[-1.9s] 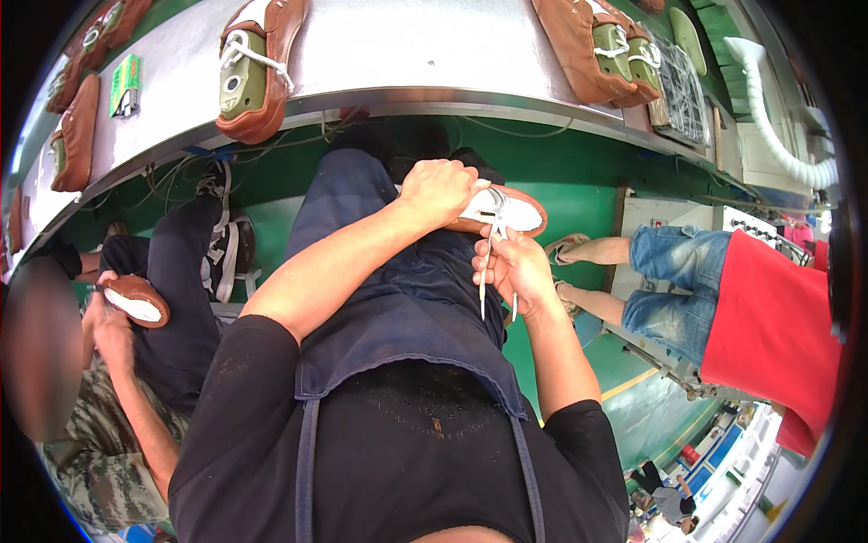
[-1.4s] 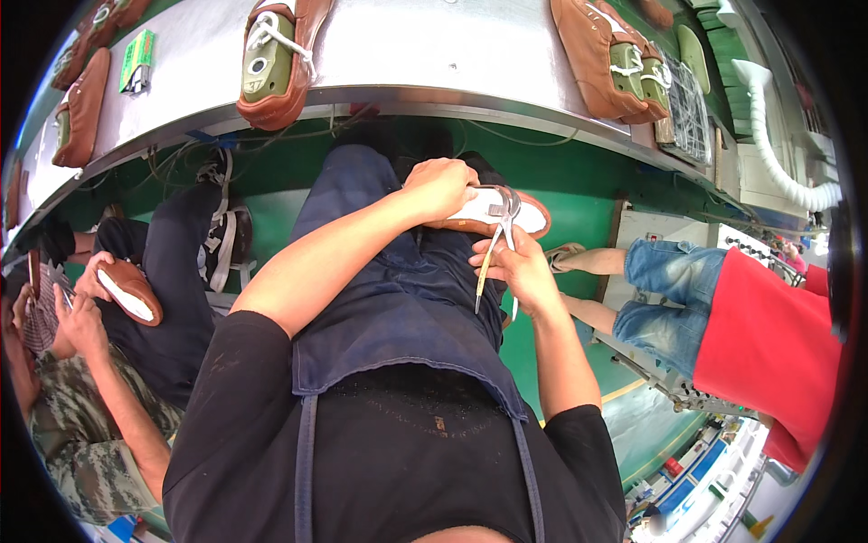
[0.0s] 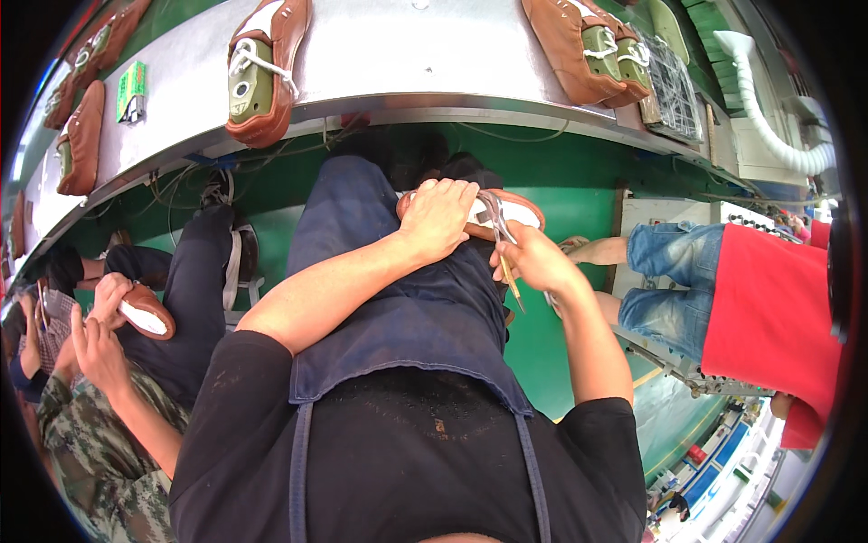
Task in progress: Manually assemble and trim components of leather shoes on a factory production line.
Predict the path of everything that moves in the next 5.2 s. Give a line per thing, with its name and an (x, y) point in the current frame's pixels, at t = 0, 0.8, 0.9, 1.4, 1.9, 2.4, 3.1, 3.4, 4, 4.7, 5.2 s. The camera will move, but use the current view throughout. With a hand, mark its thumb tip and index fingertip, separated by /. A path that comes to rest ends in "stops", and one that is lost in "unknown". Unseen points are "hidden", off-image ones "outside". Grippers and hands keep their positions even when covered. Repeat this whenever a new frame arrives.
yellow-handled lasting pliers: (499, 233) (509, 212) (513, 192) (491, 192) (493, 189) (474, 189) (430, 174) (427, 177) (622, 212) (463, 46) (414, 45)
brown leather shoe on green last: (475, 213) (478, 210) (479, 210) (469, 207) (468, 210) (460, 205) (462, 207) (471, 206) (484, 192) (337, 31) (334, 30)
brown leather shoe on green last: (264, 68) (264, 68) (264, 68) (264, 68) (264, 68) (264, 68) (264, 68) (264, 68) (264, 68) (264, 68) (251, 44)
left hand: (466, 233)/(474, 191) (466, 229)/(477, 188) (465, 228)/(475, 189) (434, 231)/(449, 188) (436, 233)/(451, 195) (433, 233)/(432, 178) (443, 234)/(413, 162) (439, 229)/(410, 161) (446, 216)/(455, 167) (330, 100)/(377, 104) (305, 127)/(255, 71)
right hand: (501, 244)/(496, 244) (518, 225)/(509, 179) (515, 218)/(512, 165) (498, 213)/(493, 161) (495, 212)/(495, 163) (484, 220)/(478, 164) (459, 214)/(432, 162) (449, 215)/(432, 156) (598, 224)/(629, 187) (463, 68)/(477, 28) (341, 117)/(369, 49)

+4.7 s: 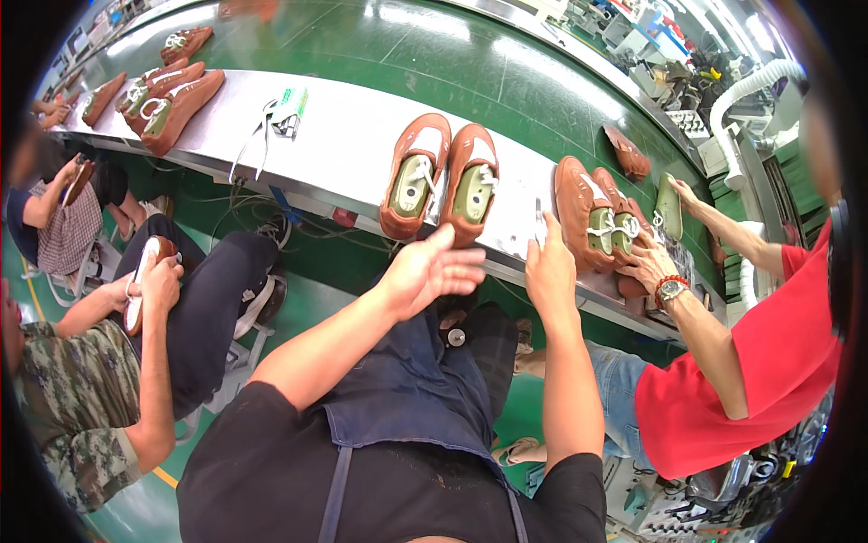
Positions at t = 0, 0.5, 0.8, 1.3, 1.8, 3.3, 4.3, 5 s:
yellow-handled lasting pliers: (540, 228) (512, 217) (515, 216) (521, 213) (368, 136) stops
brown leather shoe on green last: (471, 183) (467, 185) (478, 78) (439, 58) stops
brown leather shoe on green last: (415, 176) (422, 160) (455, 54) stops
brown leather shoe on green last: (583, 213) (583, 213) (583, 213) (583, 213) (579, 220) (452, 284) (451, 286) (462, 294)
brown leather shoe on green last: (617, 217) (617, 217) (617, 217) (616, 215) (612, 222) (501, 299) (551, 263) (576, 212)
left hand: (449, 232)/(471, 248) (417, 240)/(405, 177) (423, 121)/(409, 89) (506, 270)/(521, 249) (445, 173)/(451, 149) (443, 349)/(430, 303) (440, 356)/(432, 306) (455, 358)/(451, 314)
right hand: (534, 244)/(552, 217) (443, 246)/(483, 206) (458, 114)/(474, 99) (627, 218)/(640, 215) (603, 235)/(605, 228) (466, 362)/(493, 324) (553, 322)/(551, 296) (430, 158)/(417, 120)

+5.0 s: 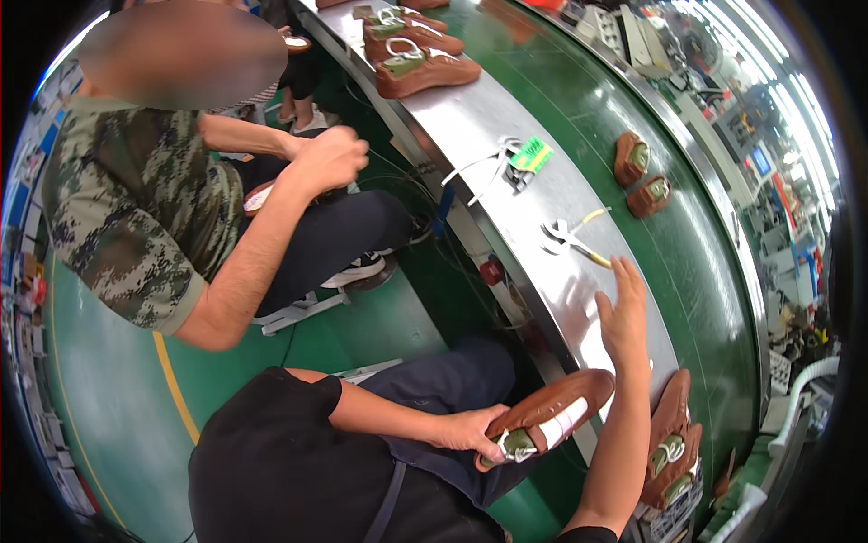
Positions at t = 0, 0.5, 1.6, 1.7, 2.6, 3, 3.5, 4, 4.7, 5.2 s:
yellow-handled lasting pliers: (572, 239) (576, 260) (621, 419) (627, 419) (620, 391) (637, 373) (598, 382) (614, 388) (627, 388) (605, 416)
right hand: (603, 297)/(616, 258) (574, 271)/(585, 257) (618, 439)/(628, 413) (622, 436)/(638, 407) (608, 426)/(620, 386) (620, 415)/(630, 374) (604, 420)/(616, 379) (616, 427)/(627, 386) (616, 429)/(634, 391) (602, 440)/(622, 406)

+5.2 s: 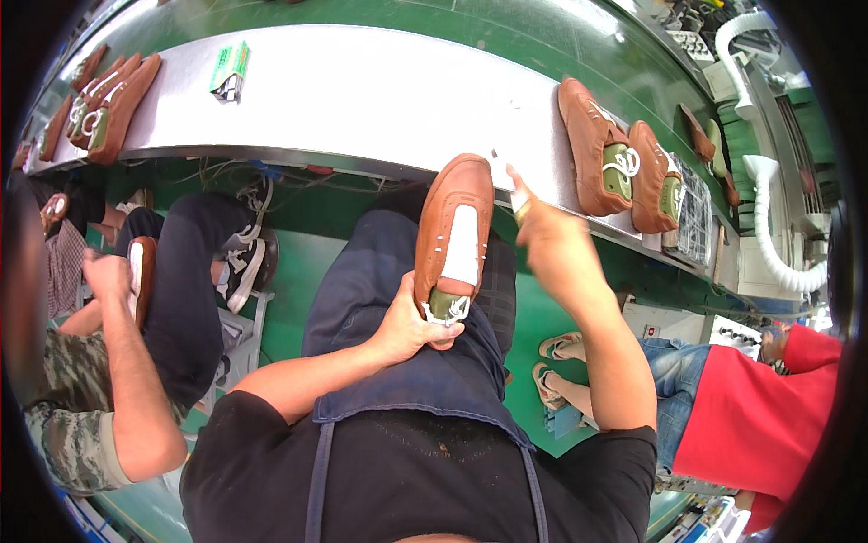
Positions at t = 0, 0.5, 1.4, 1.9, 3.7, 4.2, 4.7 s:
yellow-handled lasting pliers: (514, 187) (511, 188) (367, 95) stops
brown leather shoe on green last: (453, 240) (447, 240) outside outside stops
brown leather shoe on green last: (595, 145) (595, 145) (591, 141) (571, 67) outside stops
brown leather shoe on green last: (654, 178) (654, 178) (654, 178) (654, 178) (577, 166) (517, 179) (484, 236)
left hand: (460, 326)/(435, 271) (456, 323)/(433, 270) (436, 7)/(385, 3) (445, 77)/(427, 44) (466, 206)/(444, 166) (517, 241)/(482, 196) (465, 320)/(450, 251)
right hand: (530, 214)/(512, 165) (524, 219)/(515, 169) (583, 189)/(619, 167) (589, 90)/(590, 87) (560, 205)/(598, 189) (589, 215)/(613, 190) (644, 176)/(650, 168)

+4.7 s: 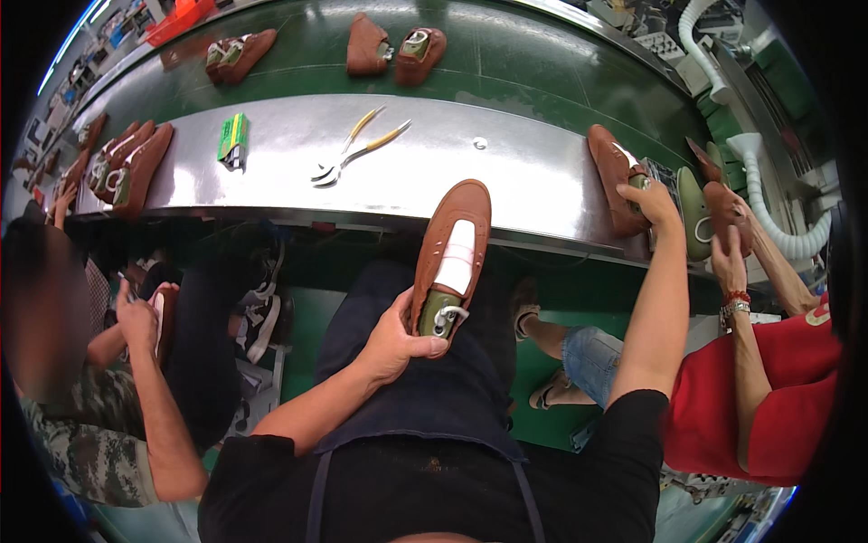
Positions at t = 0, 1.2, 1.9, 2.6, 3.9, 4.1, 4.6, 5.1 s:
yellow-handled lasting pliers: (347, 155) (347, 155) (347, 155) (347, 155) (461, 127) (539, 122) (569, 143) (461, 216)
brown leather shoe on green last: (450, 265) (414, 270) (417, 270) (420, 270) (417, 278) stops
brown leather shoe on green last: (618, 179) (471, 265) (475, 268) (483, 165) stops
left hand: (445, 343)/(434, 286) (426, 340)/(407, 295) (431, 341)/(411, 295) (439, 345)/(418, 299) (439, 347)/(420, 302) (439, 349)/(420, 304) (439, 351)/(420, 306) (441, 346)/(424, 300)
right hand: (620, 189)/(627, 180) (450, 337)/(493, 282) (459, 338)/(494, 286) (440, 149)/(423, 103) (514, 165)/(493, 148) (589, 134)/(552, 102) (589, 151)/(581, 128) (490, 184)/(475, 177)

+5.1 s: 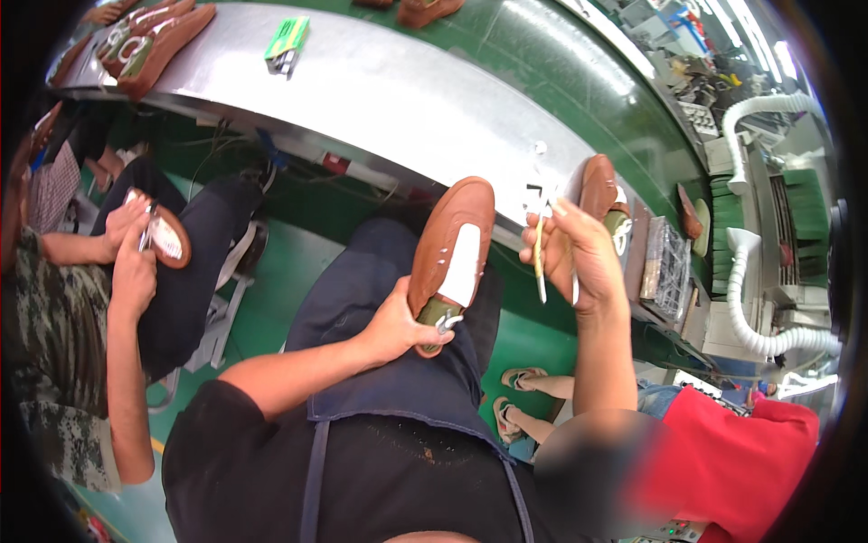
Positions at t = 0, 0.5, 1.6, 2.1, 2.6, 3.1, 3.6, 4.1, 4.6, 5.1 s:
yellow-handled lasting pliers: (549, 231) (508, 127) (549, 162) (507, 215) (532, 191) (509, 230) (498, 152) (478, 193) (497, 183) (514, 142)
right hand: (561, 202)/(543, 186) (524, 197)/(507, 145) (546, 203)/(543, 158) (517, 239)/(510, 197) (536, 228)/(539, 183) (514, 249)/(516, 211) (525, 193)/(504, 146) (500, 198)/(483, 154) (525, 206)/(505, 167) (527, 203)/(512, 153)

